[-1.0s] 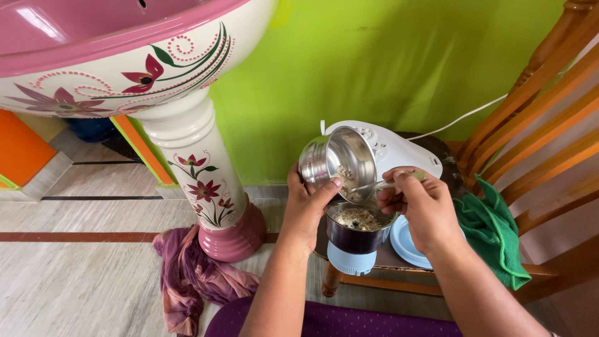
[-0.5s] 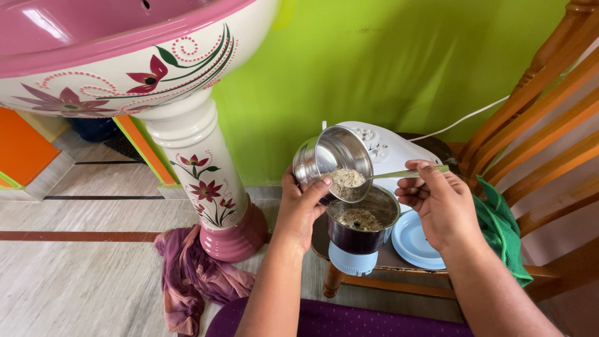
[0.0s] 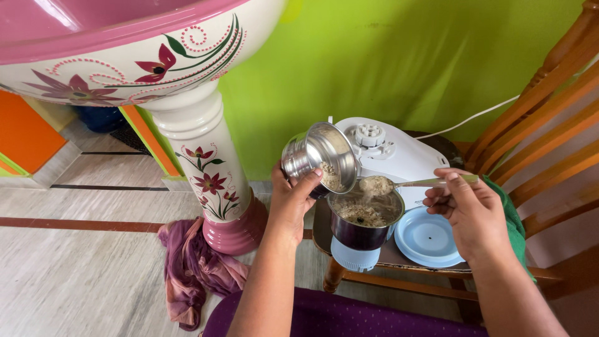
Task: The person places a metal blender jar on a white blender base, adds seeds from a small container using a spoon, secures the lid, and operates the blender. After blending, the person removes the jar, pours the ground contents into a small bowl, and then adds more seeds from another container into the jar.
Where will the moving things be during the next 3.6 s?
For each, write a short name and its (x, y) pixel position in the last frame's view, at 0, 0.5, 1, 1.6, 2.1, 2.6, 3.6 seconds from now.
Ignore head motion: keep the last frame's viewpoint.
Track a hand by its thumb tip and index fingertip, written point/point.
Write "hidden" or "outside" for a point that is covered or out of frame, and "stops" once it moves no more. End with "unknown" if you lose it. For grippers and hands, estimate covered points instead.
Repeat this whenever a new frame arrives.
small steel container: (321, 159) (322, 158) (339, 159) (345, 165) (351, 163) (318, 155) (328, 162)
metal spoon: (417, 183) (419, 178) (401, 166) (389, 180) (394, 186) (417, 176) (421, 171)
left hand: (317, 171)/(289, 158) (318, 171)/(290, 156) (339, 176)/(310, 149) (342, 186)/(318, 152) (349, 184)/(320, 153) (318, 172)/(288, 148) (322, 187)/(298, 148)
right hand: (454, 174)/(439, 173) (449, 180)/(438, 173) (427, 172)/(418, 164) (409, 180)/(399, 175) (423, 179)/(405, 180) (457, 173)/(440, 171) (458, 172)/(445, 165)

